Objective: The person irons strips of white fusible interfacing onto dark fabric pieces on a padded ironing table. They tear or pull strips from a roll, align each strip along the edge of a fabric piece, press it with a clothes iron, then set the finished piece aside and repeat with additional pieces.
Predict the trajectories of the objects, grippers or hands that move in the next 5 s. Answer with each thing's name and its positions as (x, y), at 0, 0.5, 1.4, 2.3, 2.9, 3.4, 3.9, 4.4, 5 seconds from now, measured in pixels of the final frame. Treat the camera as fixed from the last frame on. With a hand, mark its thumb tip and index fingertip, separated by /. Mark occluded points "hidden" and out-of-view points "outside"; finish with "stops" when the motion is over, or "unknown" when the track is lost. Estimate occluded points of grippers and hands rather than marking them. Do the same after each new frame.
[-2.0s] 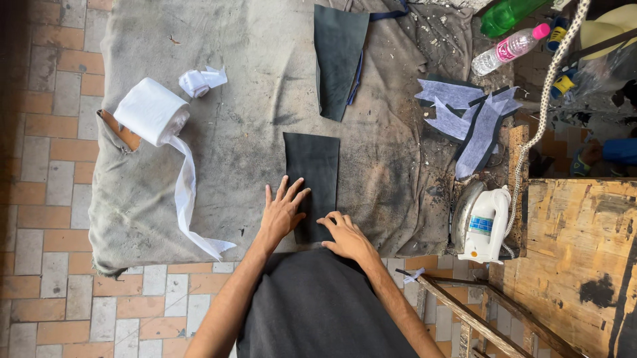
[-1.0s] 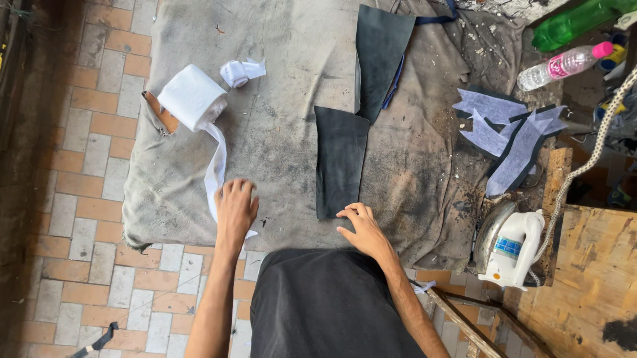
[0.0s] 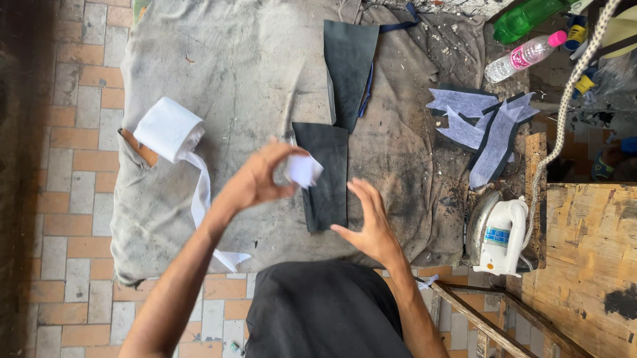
small roll of white interfacing: (303, 170) (285, 216) (237, 224) (249, 221) stops
left hand: (293, 189)/(304, 157) (285, 235)/(286, 204) (243, 215)/(217, 222) (309, 229)/(294, 226) (304, 225)/(287, 220) (303, 224)/(288, 215) (302, 225)/(288, 215) (298, 231)/(308, 222) (296, 231)/(309, 221)
right hand: (336, 229)/(351, 187) (348, 229)/(341, 230) (347, 226)/(344, 218) (343, 220)/(346, 222) (342, 221)/(347, 215) (344, 221)/(348, 218) (344, 221)/(350, 220) (345, 225)/(343, 214) (466, 202)/(478, 189)

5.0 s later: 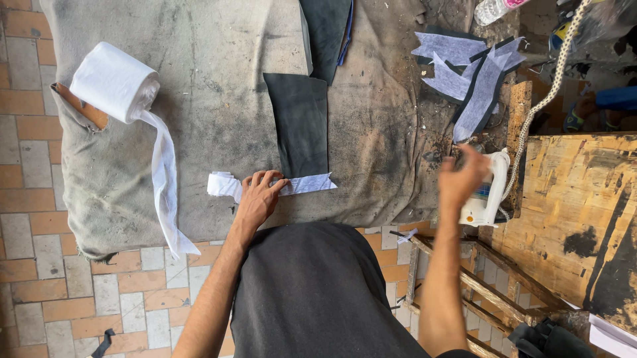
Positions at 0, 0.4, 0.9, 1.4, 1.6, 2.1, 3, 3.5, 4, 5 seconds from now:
white clothes iron: (486, 191) (471, 188) (338, 185) (331, 182) (332, 181) (338, 187) (346, 183) (319, 182) (324, 184) (356, 187)
left hand: (275, 193)/(287, 182) (276, 192)/(287, 181) (278, 191)/(288, 179) (266, 203)/(267, 185) (267, 206)/(268, 190) (272, 211)/(270, 195) (264, 198)/(263, 181) (268, 193)/(263, 176) (287, 204)/(280, 203) (266, 175)/(283, 155)
right hand: (449, 156)/(461, 142) (470, 157)/(478, 175) (334, 200)/(345, 185) (326, 201)/(331, 188) (327, 201)/(331, 192) (333, 206)/(347, 201) (342, 195)/(349, 180) (312, 199)/(327, 185) (310, 205)/(323, 192) (352, 205)/(365, 189)

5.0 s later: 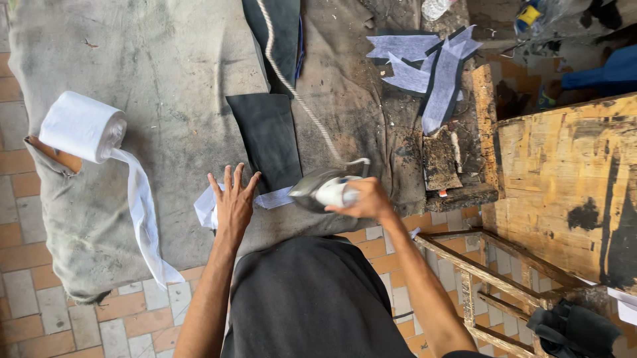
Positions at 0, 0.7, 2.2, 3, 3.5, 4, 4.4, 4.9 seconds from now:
dark tapered fabric piece: (269, 145) (269, 145) (394, 121) (400, 56) stops
dark tapered fabric piece: (276, 35) (276, 35) (276, 35) (273, 40) (276, 139) stops
small roll of white interfacing: (210, 213) (210, 213) (210, 213) (224, 217) (221, 215) (220, 210) (209, 221) (218, 216)
white clothes iron: (330, 192) (457, 165) stops
left hand: (245, 194)/(259, 173) (272, 199)/(273, 190) (273, 211)/(264, 192) (216, 230)/(213, 199) (236, 224)/(202, 196) (238, 213)/(200, 198) (216, 233)/(196, 212) (220, 229)/(212, 207)
right hand: (330, 210)/(341, 193) (435, 153)/(462, 148) (457, 83)/(460, 79) (268, 137)/(262, 108) (292, 221)/(291, 202) (222, 196)/(214, 183) (249, 190)/(250, 185) (292, 177)/(291, 178)

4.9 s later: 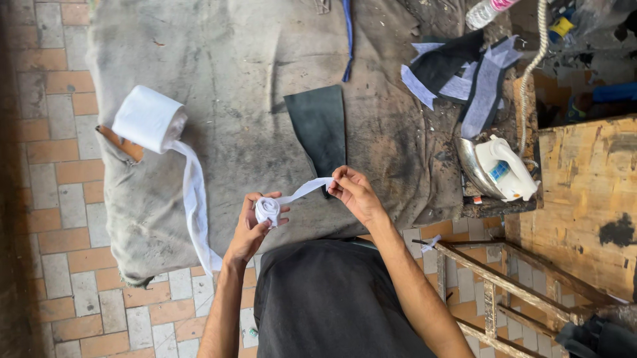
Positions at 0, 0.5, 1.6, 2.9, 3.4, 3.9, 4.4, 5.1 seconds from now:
small roll of white interfacing: (267, 210) (281, 209) (257, 213) (259, 211) (265, 209) (255, 212) stops
left hand: (270, 222)/(263, 201) (296, 210)/(292, 201) (267, 208)/(261, 204) (310, 208)/(305, 198) (312, 205)/(312, 197) (307, 204)/(308, 194) (310, 192)/(304, 187) (303, 195)/(302, 186)
right hand: (338, 176)/(338, 177) (387, 175)/(385, 172) (357, 217)/(354, 213) (338, 209)/(320, 194) (327, 194)/(326, 193) (326, 193)/(329, 195) (338, 188)/(339, 179) (335, 197)/(342, 190)

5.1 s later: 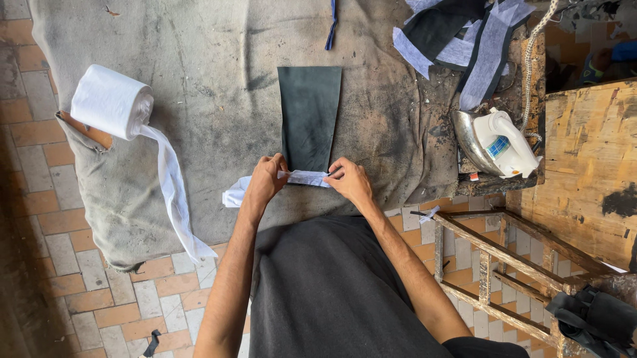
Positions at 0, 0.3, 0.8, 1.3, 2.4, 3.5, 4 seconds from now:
white clothes iron: (498, 144) (498, 144) (498, 144) (498, 144) (498, 144) (430, 171) (329, 188)
right hand: (322, 177)/(329, 168) (318, 178)/(324, 169) (317, 179)/(324, 170) (316, 180)/(324, 174) (324, 182)/(325, 171) (428, 170)/(442, 160) (327, 196)/(332, 181)

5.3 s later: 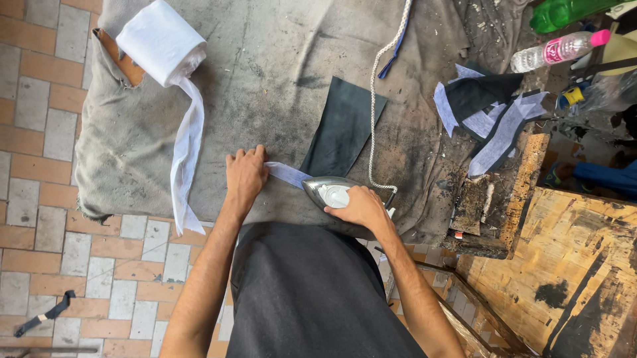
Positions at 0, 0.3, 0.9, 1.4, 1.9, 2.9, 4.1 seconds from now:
small roll of white interfacing: hidden (251, 187) (246, 192) (245, 190) (246, 183) (240, 183) (248, 167)
white clothes iron: (344, 201) (346, 199) (344, 195) (344, 195) (353, 207) (331, 189) (359, 202)
left hand: (266, 170)/(262, 155) (266, 169)/(264, 158) (260, 178)/(263, 164) (265, 173)/(263, 160) (270, 163)/(267, 149) (286, 181)/(282, 176) (290, 153)/(313, 147)
right hand: (328, 211)/(341, 202) (327, 208)/(338, 199) (325, 214)/(342, 210) (325, 212)/(342, 208) (345, 212)/(356, 201) (309, 201)/(324, 193) (341, 215)/(356, 204)

